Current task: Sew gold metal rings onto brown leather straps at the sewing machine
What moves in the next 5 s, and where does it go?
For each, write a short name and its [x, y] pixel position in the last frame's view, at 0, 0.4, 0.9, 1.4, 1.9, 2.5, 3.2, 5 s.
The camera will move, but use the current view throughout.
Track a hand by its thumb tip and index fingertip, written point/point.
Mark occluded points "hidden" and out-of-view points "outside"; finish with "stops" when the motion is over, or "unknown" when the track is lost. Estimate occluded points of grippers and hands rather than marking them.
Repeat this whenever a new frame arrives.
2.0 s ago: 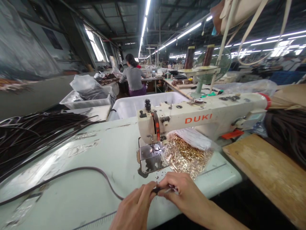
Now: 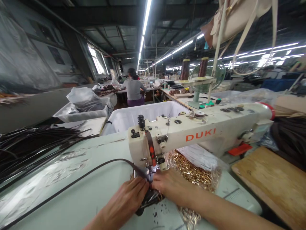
brown leather strap: [81, 176] [91, 166] [92, 167] [94, 163] [89, 169] [81, 172] stops
small metal thread snips: hidden hidden hidden [158, 180] [159, 180] [174, 195] [193, 204] hidden
left hand: [145, 192]/[150, 186] [144, 179]/[151, 172] [146, 178]/[151, 178] [143, 178]/[151, 173] [143, 175]/[151, 170] [150, 174]/[144, 169] [151, 184]/[148, 181] unknown
right hand: [156, 185]/[157, 189] [156, 178]/[154, 179] [157, 179]/[153, 178] [163, 175]/[162, 178] [159, 173]/[162, 176] [178, 193]/[174, 193] [196, 205]/[193, 208] outside

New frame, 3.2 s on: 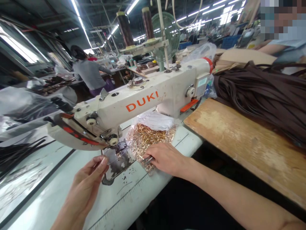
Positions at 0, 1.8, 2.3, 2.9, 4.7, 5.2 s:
small metal thread snips: [148, 160] hidden [130, 165] [126, 145] [127, 135] [132, 128]
right hand: [150, 159]/[149, 162] [141, 208]/[149, 207] [133, 167]/[131, 169] [126, 145]/[126, 145] [123, 133]/[127, 136] [193, 55]/[203, 61]

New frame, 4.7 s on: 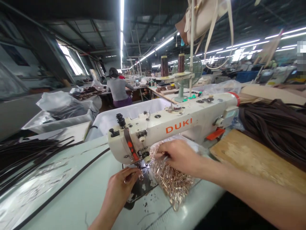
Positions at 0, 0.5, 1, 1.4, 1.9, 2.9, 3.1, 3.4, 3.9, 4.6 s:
brown leather strap: [72, 178] [69, 179] [72, 178] [73, 178] [72, 179] [69, 181] [69, 181] [69, 181] [66, 183] [68, 181]
small metal thread snips: [163, 155] [169, 150] [176, 144] [181, 140] hidden hidden hidden hidden hidden hidden
left hand: [139, 172]/[141, 172] [136, 166]/[137, 169] [135, 167]/[135, 169] [136, 167]/[136, 169] [136, 167]/[137, 168] [136, 168]/[137, 169] [136, 168]/[138, 169] [137, 170]/[137, 168] [134, 169]/[137, 167] [133, 168]/[134, 168]
right hand: [160, 153]/[161, 156] [220, 89]/[229, 95] [251, 88]/[243, 94] [183, 139]/[178, 138] [144, 164]/[146, 164] [141, 163]/[143, 163] [142, 163]/[144, 162] [142, 163]/[143, 162] [145, 163]/[145, 162] [147, 160]/[148, 162]

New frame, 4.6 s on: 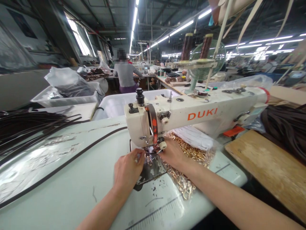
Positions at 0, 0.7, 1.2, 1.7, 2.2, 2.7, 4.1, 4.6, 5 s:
brown leather strap: [79, 154] [80, 154] [80, 154] [81, 153] [85, 152] [84, 152] [81, 153] stops
right hand: [158, 147]/[158, 149] [156, 147]/[157, 150] [152, 151]/[149, 150] [152, 149]/[151, 149] [157, 147]/[158, 149] [152, 149]/[155, 148] [152, 150]/[151, 149] [152, 150]/[153, 149] [155, 149]/[155, 149]

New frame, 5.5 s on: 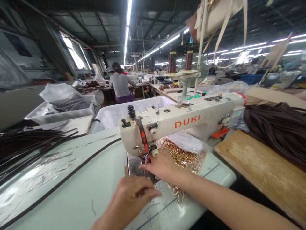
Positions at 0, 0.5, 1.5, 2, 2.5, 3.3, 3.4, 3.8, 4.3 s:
brown leather strap: [76, 170] [76, 170] [73, 169] [80, 167] [85, 165] [94, 163] [95, 163] [101, 160] [102, 159]
left hand: [155, 186]/[152, 189] [156, 189]/[159, 191] [143, 171]/[148, 171] [140, 160]/[141, 161] [140, 162]/[141, 161] [141, 162]/[141, 161] [141, 162]/[141, 161] [142, 162]/[140, 160] [142, 162]/[137, 160]
right hand: [141, 165]/[147, 163] [149, 173]/[152, 177] [156, 172]/[158, 171] [149, 158]/[153, 156] unknown

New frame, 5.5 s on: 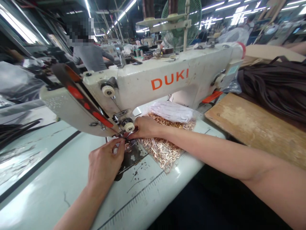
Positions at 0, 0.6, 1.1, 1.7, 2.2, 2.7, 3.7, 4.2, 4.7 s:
brown leather strap: [48, 162] [41, 160] [36, 160] [19, 165] [1, 172] [10, 164] [13, 158] [19, 156] [27, 155]
small metal thread snips: [134, 130] hidden hidden [147, 119] [137, 139] [138, 142] [138, 150] [140, 144] [147, 141]
left hand: [124, 141]/[123, 141] [123, 141]/[123, 141] [126, 144]/[121, 141] [120, 146]/[122, 145] [117, 145]/[126, 143] [116, 144]/[125, 142] [117, 147]/[126, 146] stops
right hand: [129, 139]/[132, 133] [126, 138]/[132, 131] [128, 139]/[135, 131] [146, 128]/[142, 128] [134, 136]/[138, 138] unknown

